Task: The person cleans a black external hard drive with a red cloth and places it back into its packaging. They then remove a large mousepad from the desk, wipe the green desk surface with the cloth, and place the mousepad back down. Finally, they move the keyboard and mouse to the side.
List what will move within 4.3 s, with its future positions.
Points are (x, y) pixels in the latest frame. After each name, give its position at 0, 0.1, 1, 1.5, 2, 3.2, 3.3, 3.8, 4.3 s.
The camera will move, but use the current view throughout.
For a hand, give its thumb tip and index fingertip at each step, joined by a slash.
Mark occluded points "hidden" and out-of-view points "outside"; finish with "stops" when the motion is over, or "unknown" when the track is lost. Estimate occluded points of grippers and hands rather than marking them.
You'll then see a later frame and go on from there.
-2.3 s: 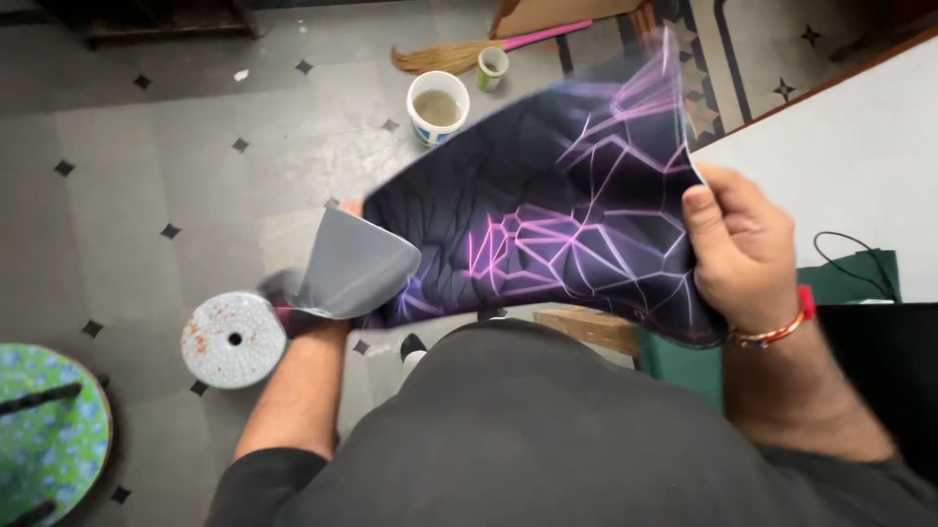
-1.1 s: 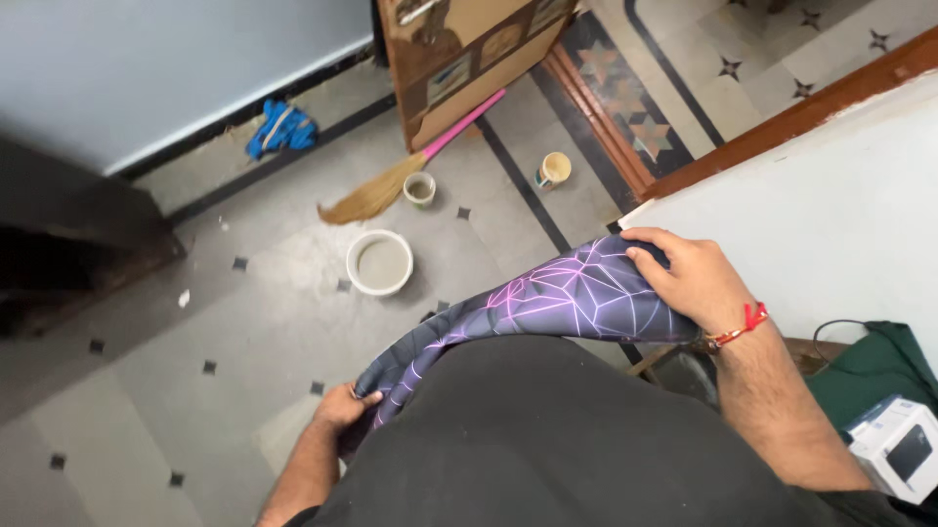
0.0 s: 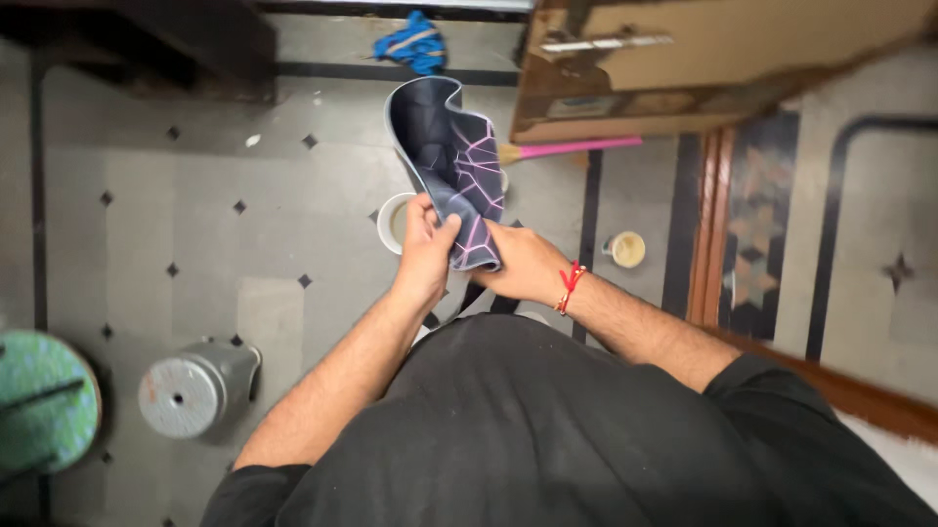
large purple-patterned mousepad with grey back: (447, 164) (428, 186) (346, 231) (204, 421) (57, 125) outside outside outside outside
left hand: (455, 215)/(446, 195) (430, 243)/(422, 221) (122, 442)/(98, 431) (195, 490)/(176, 491) outside outside outside outside outside
right hand: (466, 277)/(469, 225) (480, 251)/(469, 227) (340, 286)/(350, 273) (160, 389)/(180, 375) (72, 184)/(91, 167) outside outside outside outside

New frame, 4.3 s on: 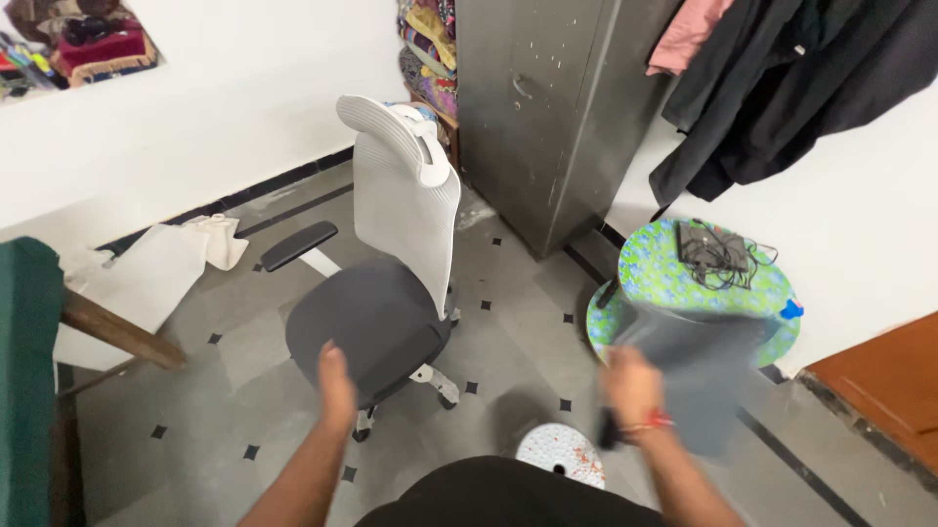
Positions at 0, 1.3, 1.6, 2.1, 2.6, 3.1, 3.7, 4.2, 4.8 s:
large purple-patterned mousepad with grey back: (696, 369) (240, 379) (362, 357) (10, 350) (246, 219) outside outside outside outside
left hand: (335, 354)/(333, 342) (254, 359)/(248, 351) outside (18, 398)/(17, 387) outside outside outside outside outside
right hand: (608, 362)/(613, 364) (258, 383)/(279, 387) (377, 280)/(395, 284) (54, 376)/(63, 373) (225, 168)/(232, 170) outside outside outside outside

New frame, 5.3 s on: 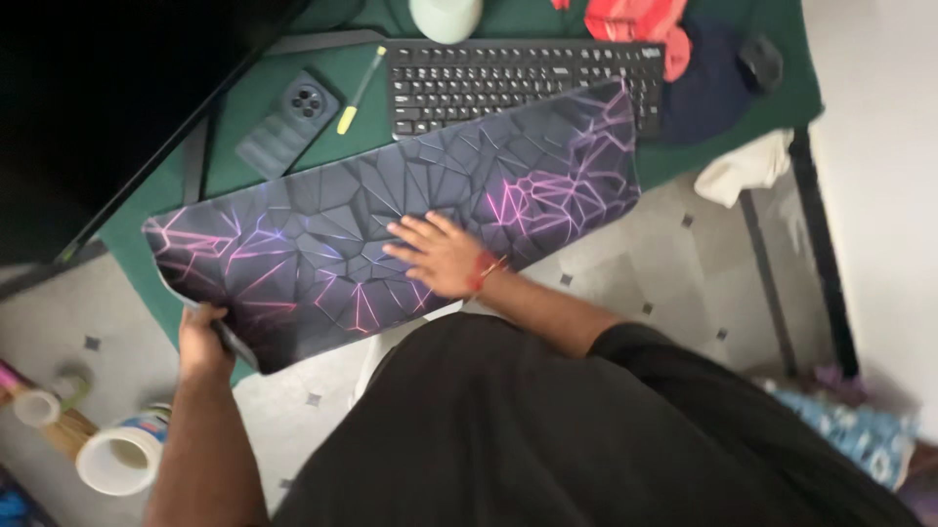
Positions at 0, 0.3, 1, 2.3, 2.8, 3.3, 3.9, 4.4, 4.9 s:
large purple-patterned mousepad with grey back: (396, 222) (391, 229) (401, 235) (348, 259) (323, 259) (309, 270) (278, 259) (235, 299) (230, 312)
left hand: (220, 308)/(211, 280) (217, 312)/(208, 286) (206, 309)/(213, 298) (178, 344)/(163, 342) (288, 299)/(237, 288) (284, 297)/(264, 281) (311, 290)/(297, 262) (224, 347)/(175, 333) (285, 261)/(280, 245)
right hand: (427, 259)/(408, 231) (593, 163)/(611, 123) (593, 181)/(632, 143) (488, 169)/(519, 179) (412, 260)/(426, 216) (371, 288)/(379, 256) (347, 333)/(319, 302) (452, 250)/(446, 242) (644, 105)/(652, 90)

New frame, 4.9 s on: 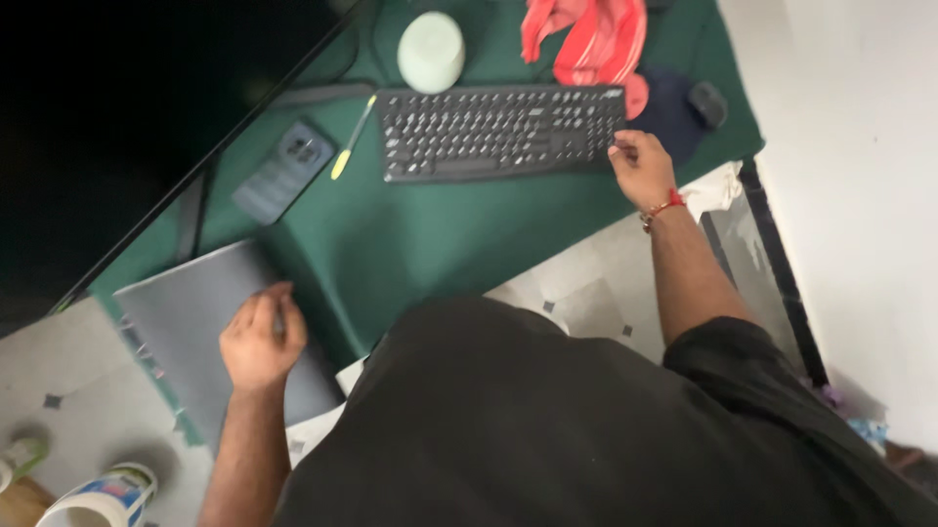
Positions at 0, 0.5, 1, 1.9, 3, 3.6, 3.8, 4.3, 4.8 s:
black keyboard: (503, 132) (513, 146) (469, 157) (434, 185) (449, 173) (454, 182) (451, 138) (472, 231) (461, 202)
left hand: (284, 294)/(279, 279) (386, 142)/(363, 126) (327, 224)/(319, 208) (285, 261)/(292, 240) (316, 274)/(318, 250) (315, 266)/(315, 245) (292, 235)/(284, 219) (332, 261)/(336, 268) (315, 268)/(312, 259)
right hand: (612, 145)/(617, 132) (631, 120)/(641, 95) (603, 119)/(598, 100) (572, 136)/(564, 118) (585, 138)/(567, 120) (589, 133)/(579, 112) (615, 82)/(611, 63) (569, 155)/(568, 139) (595, 135)/(591, 118)

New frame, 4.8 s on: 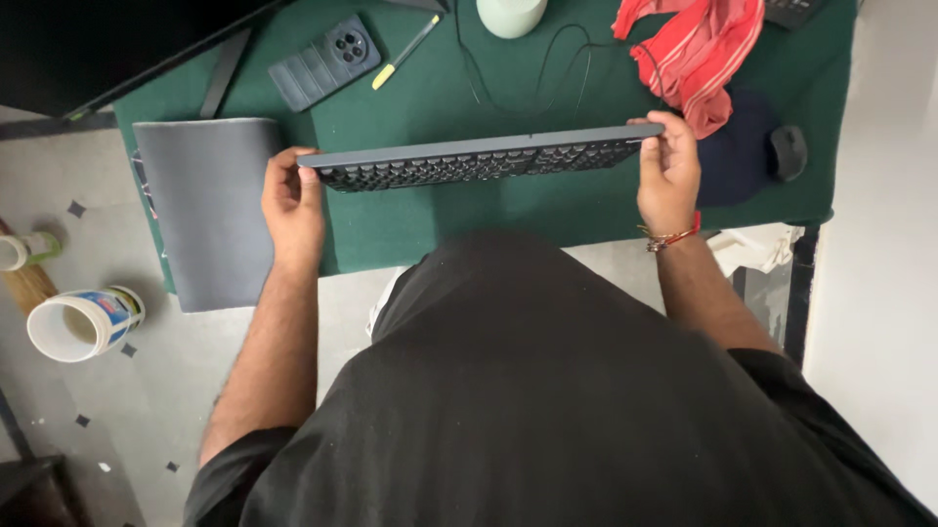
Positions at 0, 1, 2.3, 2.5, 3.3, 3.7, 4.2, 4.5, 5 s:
black keyboard: (481, 158) (474, 175) (528, 87) (525, 46) (520, 35) stops
red cloth: (696, 51) (696, 51) (696, 51) (696, 51) (694, 62) (766, 147) (572, 174) (423, 201) (380, 224)
left hand: (312, 168)/(313, 158) (305, 188)/(305, 168) (358, 101)/(356, 76) (356, 57)/(346, 26) (343, 126)/(323, 86) (356, 209)/(351, 180) (358, 205)/(356, 181) (347, 208)/(335, 176) (259, 205)/(227, 168)
right hand: (646, 141)/(649, 121) (634, 169)/(634, 149) (705, 75)/(711, 52) (696, 41)/(711, 12) (715, 60)/(732, 37) (761, 116)/(763, 111) (555, 195)/(566, 154) (461, 220)/(443, 201) (436, 243)/(416, 220)

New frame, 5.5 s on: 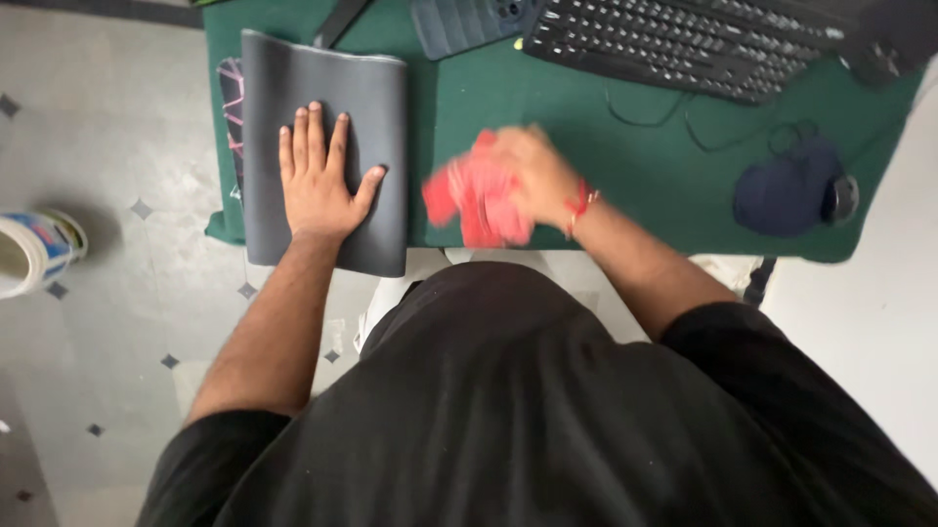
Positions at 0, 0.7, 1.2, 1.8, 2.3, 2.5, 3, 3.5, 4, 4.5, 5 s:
red cloth: (478, 190) (513, 148) (580, 247) (775, 255) (809, 241) (757, 190) (734, 149) (660, 175) (680, 210) (745, 185) (723, 211)
left hand: (382, 167)/(339, 115) (377, 156)/(343, 107) (377, 165)/(347, 121) (406, 188)/(358, 158) (422, 200)/(364, 162) (424, 193)/(366, 157) (432, 191)/(375, 156) (441, 187)/(379, 157) (438, 192)/(379, 158) (499, 189)/(460, 149) (580, 260)/(592, 222)
right hand: (497, 206)/(482, 178) (497, 181)/(495, 163) (567, 221)/(560, 215) (742, 260)/(746, 230) (771, 241)/(782, 210) (724, 208)/(743, 169) (686, 169)/(694, 159) (638, 198)/(630, 180) (671, 232)/(658, 209) (717, 221)/(718, 189) (719, 211)/(714, 197)

